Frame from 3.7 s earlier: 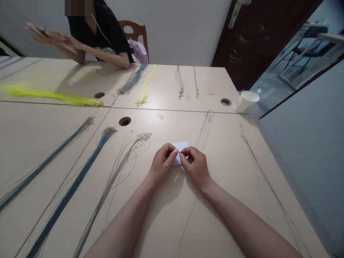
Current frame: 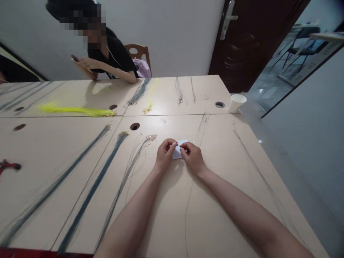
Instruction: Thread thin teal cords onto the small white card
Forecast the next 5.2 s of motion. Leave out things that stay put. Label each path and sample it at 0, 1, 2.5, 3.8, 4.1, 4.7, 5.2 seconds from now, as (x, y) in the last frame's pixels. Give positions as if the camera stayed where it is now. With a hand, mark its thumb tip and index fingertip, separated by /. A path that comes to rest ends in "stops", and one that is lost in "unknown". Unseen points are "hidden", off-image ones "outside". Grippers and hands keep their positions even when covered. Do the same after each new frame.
left hand: (176, 144)/(176, 145) (181, 128)/(176, 131) unknown

